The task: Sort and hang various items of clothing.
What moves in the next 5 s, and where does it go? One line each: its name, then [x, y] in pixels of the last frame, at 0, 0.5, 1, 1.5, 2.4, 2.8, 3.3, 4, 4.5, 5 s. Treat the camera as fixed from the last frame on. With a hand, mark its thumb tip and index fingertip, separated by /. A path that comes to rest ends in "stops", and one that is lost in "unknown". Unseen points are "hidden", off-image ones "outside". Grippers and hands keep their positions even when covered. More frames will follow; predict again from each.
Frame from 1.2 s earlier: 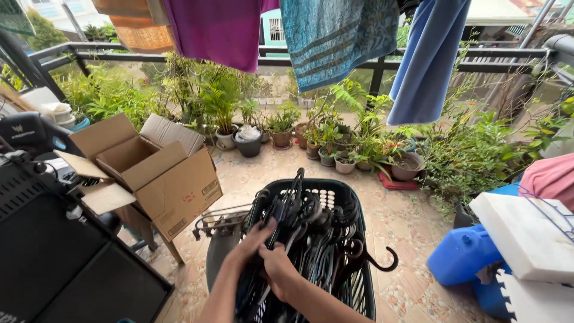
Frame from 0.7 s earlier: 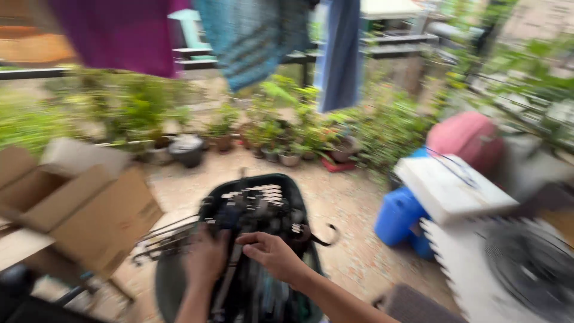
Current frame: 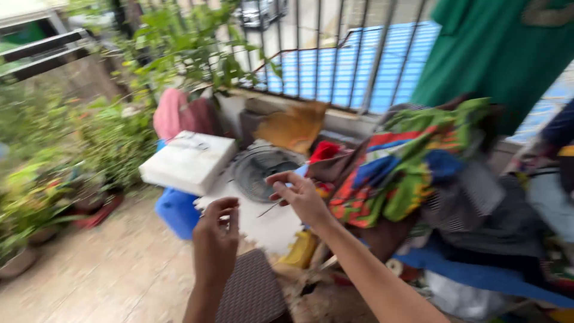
green Spider-Man shorts: [408, 166] [408, 159] [398, 159] [399, 125] [386, 81] [384, 111] [418, 94] [489, 2] [419, 137] [406, 139]
left hand: [236, 209]/[236, 202] [415, 106]/[416, 97] [395, 122]/[395, 114] [381, 70]/[367, 70] [343, 2]/[331, 3] [390, 14]/[387, 21] [413, 14]/[409, 19] outside [395, 128]/[402, 130] [395, 171]/[398, 143]
right hand: [276, 185]/[269, 182] [456, 98]/[466, 93] [446, 137]/[443, 124] [477, 52]/[492, 57] [480, 11]/[468, 5] [429, 21]/[427, 26] outside outside [461, 108]/[449, 103] [437, 170]/[428, 136]

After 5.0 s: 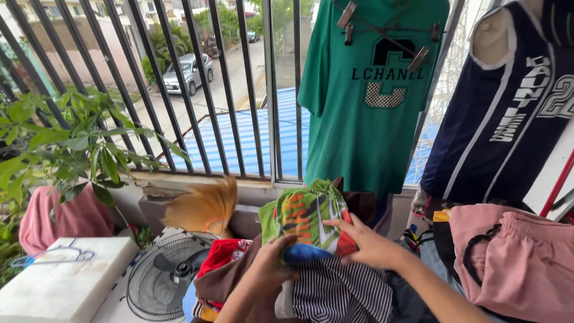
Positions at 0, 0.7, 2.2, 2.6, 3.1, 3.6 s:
green Spider-Man shorts: [307, 223] [202, 202] [205, 247] stops
striped boxer shorts with gray waistband: [341, 289] [341, 289] [341, 289] [283, 214] [427, 208] [565, 288]
left hand: [298, 271]/[295, 235] [163, 194]/[154, 188] [215, 266]/[218, 263] [273, 201]/[271, 195] [379, 168]/[377, 175] [323, 142]/[313, 160]
right hand: [340, 264]/[324, 222] [227, 160]/[220, 156] [226, 225]/[224, 215] [282, 174]/[291, 172] [453, 103]/[436, 114] [464, 164]/[479, 172]

